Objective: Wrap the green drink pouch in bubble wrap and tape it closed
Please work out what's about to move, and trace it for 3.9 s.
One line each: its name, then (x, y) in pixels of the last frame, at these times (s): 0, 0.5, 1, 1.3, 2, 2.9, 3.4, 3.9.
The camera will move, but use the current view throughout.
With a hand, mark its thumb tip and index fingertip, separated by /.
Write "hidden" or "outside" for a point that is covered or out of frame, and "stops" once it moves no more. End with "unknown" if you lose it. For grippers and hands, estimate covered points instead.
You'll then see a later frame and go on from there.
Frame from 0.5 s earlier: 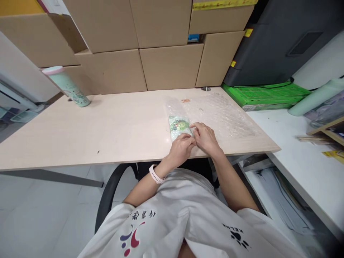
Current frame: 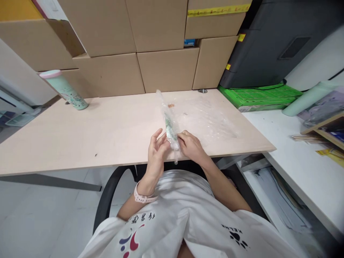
green and white drink pouch: (170, 130) (176, 129) (177, 129) (177, 130) (186, 128) (189, 131) (191, 130) (193, 144)
clear bubble wrap sheet: (195, 120) (186, 120) (187, 120) (186, 121) (188, 121) (190, 124) (192, 112) (202, 109)
left hand: (169, 139)/(163, 128) (194, 142)/(192, 133) (189, 143)/(191, 139) (171, 137)/(163, 128) (195, 141)/(197, 134) (181, 133)/(176, 129) (197, 132)/(191, 122) (197, 148)/(190, 135)
right hand: (180, 138)/(174, 139) (191, 144)/(190, 146) (188, 153)/(186, 138) (177, 158)/(180, 137) (187, 163)/(182, 156) (197, 147)/(190, 140) (207, 145)/(199, 142) (202, 141)/(190, 136)

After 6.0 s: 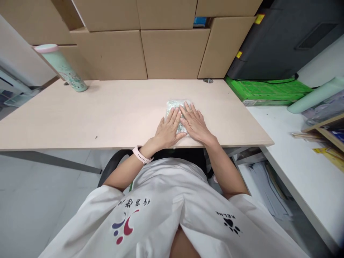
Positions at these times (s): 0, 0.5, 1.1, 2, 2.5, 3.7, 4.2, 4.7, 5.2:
green and white drink pouch: (177, 119) (178, 115) (170, 116) (181, 121) (179, 122) (172, 121) (159, 123) stops
clear bubble wrap sheet: (178, 119) (179, 117) (177, 109) (218, 77) (204, 115) stops
left hand: (187, 134)/(182, 114) (171, 121)/(167, 115) (148, 106)/(154, 106) (185, 138)/(186, 127) (153, 129)/(155, 120) (167, 125)/(163, 114) (148, 128)/(138, 111) (142, 132)/(141, 119) (144, 128)/(143, 117)
right hand: (181, 120)/(179, 108) (186, 115)/(189, 107) (190, 95)/(186, 101) (285, 49)/(276, 55) (242, 101)/(248, 91) (185, 129)/(180, 115) (183, 130)/(179, 121) (176, 131)/(173, 123) (164, 133)/(161, 121)

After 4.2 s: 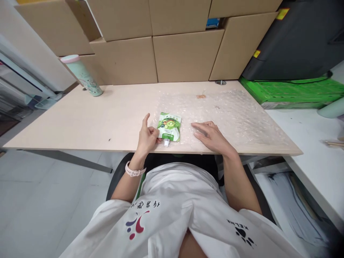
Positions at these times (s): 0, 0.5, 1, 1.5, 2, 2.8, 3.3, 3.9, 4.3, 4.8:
green and white drink pouch: (169, 127) (165, 129) (167, 128) (167, 128) (183, 113) (193, 124) (191, 126) (187, 125) (188, 129) (187, 129)
clear bubble wrap sheet: (220, 120) (220, 120) (220, 120) (216, 120) (220, 114) (226, 113) (222, 115) (205, 117) stops
left hand: (158, 132)/(148, 114) (152, 135)/(151, 122) (154, 131)/(153, 120) (159, 132)/(154, 122) (188, 126)/(196, 112) (205, 144)/(214, 142) (186, 131)/(179, 120) (196, 140)/(199, 129) (202, 150)/(201, 137) (193, 145)/(189, 134)
right hand: (194, 134)/(190, 125) (187, 135)/(183, 126) (174, 136)/(171, 124) (175, 136)/(169, 129) (189, 138)/(184, 138) (204, 123)/(201, 119) (201, 127)/(196, 126) (190, 142)/(185, 134) (210, 146)/(207, 144) (202, 142)/(199, 142)

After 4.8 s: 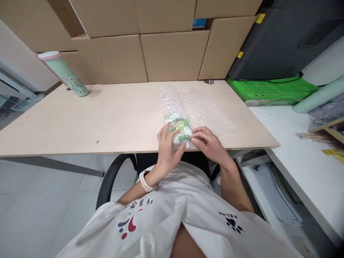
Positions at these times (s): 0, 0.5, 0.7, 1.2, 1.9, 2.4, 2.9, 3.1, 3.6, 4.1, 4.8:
green and white drink pouch: (178, 128) (180, 124) (187, 122) (194, 123) (195, 121) (196, 120) (194, 134) (194, 136) (193, 134) (197, 135) (194, 152)
clear bubble wrap sheet: (192, 115) (193, 116) (194, 114) (196, 116) (195, 114) (197, 111) (196, 125) (195, 127) (194, 125) (201, 127) (189, 119)
left hand: (184, 142)/(179, 132) (184, 144)/(180, 125) (189, 143)/(193, 129) (201, 139)/(201, 136) (201, 137)/(201, 135) (201, 135)/(194, 119) (190, 154)/(187, 144) (182, 138)/(180, 129) (201, 166)/(205, 142) (198, 156)/(199, 155) (181, 119)/(199, 115)
right hand: (192, 139)/(190, 139) (187, 140)/(180, 137) (187, 145)/(186, 151) (191, 157)/(188, 152) (213, 131)/(211, 123) (205, 133)/(203, 130) (205, 146)/(203, 147) (222, 137)/(219, 138) (208, 143)/(206, 144) (202, 144)/(207, 134) (201, 158)/(200, 144)

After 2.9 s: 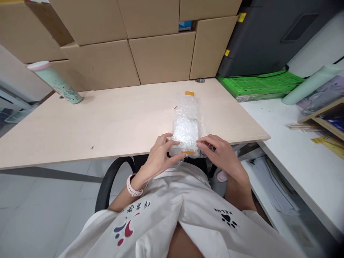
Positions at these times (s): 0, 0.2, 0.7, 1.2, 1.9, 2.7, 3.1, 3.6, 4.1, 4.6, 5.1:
green and white drink pouch: (186, 134) (186, 135) (186, 133) (189, 135) (187, 151) (179, 126) (176, 123) (177, 124) (175, 121) (165, 124) (167, 116)
clear bubble wrap sheet: (188, 125) (188, 126) (186, 125) (192, 126) (178, 119) (178, 124) (175, 122) (177, 123) (174, 120) (175, 106) (184, 95)
left hand: (184, 153)/(180, 144) (175, 138)/(173, 130) (195, 165)/(198, 141) (191, 154)/(192, 154) (171, 120)/(187, 115) (177, 118)/(166, 103) (187, 140)/(182, 117) (185, 142)/(179, 116) (182, 135)/(165, 111) (148, 128)/(137, 116) (175, 132)/(171, 124)
right hand: (197, 144)/(196, 145) (213, 135)/(211, 136) (200, 142)/(199, 143) (194, 143)/(199, 133) (193, 156)/(192, 143) (181, 119)/(189, 119) (178, 129)/(175, 115) (173, 139)/(177, 117) (185, 123)/(180, 116) (209, 84)/(199, 78) (230, 81)/(216, 72)

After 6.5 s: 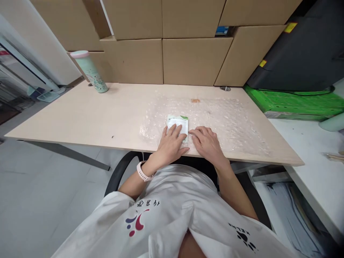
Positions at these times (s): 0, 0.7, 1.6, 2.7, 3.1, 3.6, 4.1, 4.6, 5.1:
green and white drink pouch: (178, 127) (179, 129) (172, 128) (164, 136) (177, 133) (188, 132) (188, 131) (181, 132) (193, 133)
clear bubble wrap sheet: (211, 125) (211, 125) (211, 125) (211, 125) (219, 126) (226, 125) (227, 127) (220, 127) (209, 124)
left hand: (187, 148)/(187, 138) (167, 138)/(172, 135) (169, 142)/(166, 146) (150, 139)/(149, 133) (172, 146)/(169, 130) (196, 150)/(200, 147) (197, 152)/(200, 153) (177, 141)/(172, 126) (208, 154)/(205, 138)
right hand: (194, 137)/(189, 133) (205, 139)/(199, 137) (177, 129)/(179, 124) (173, 140)/(169, 137) (179, 148)/(174, 141) (209, 149)/(203, 148) (198, 132)/(196, 127) (191, 137)/(185, 137) (199, 157)/(193, 153)

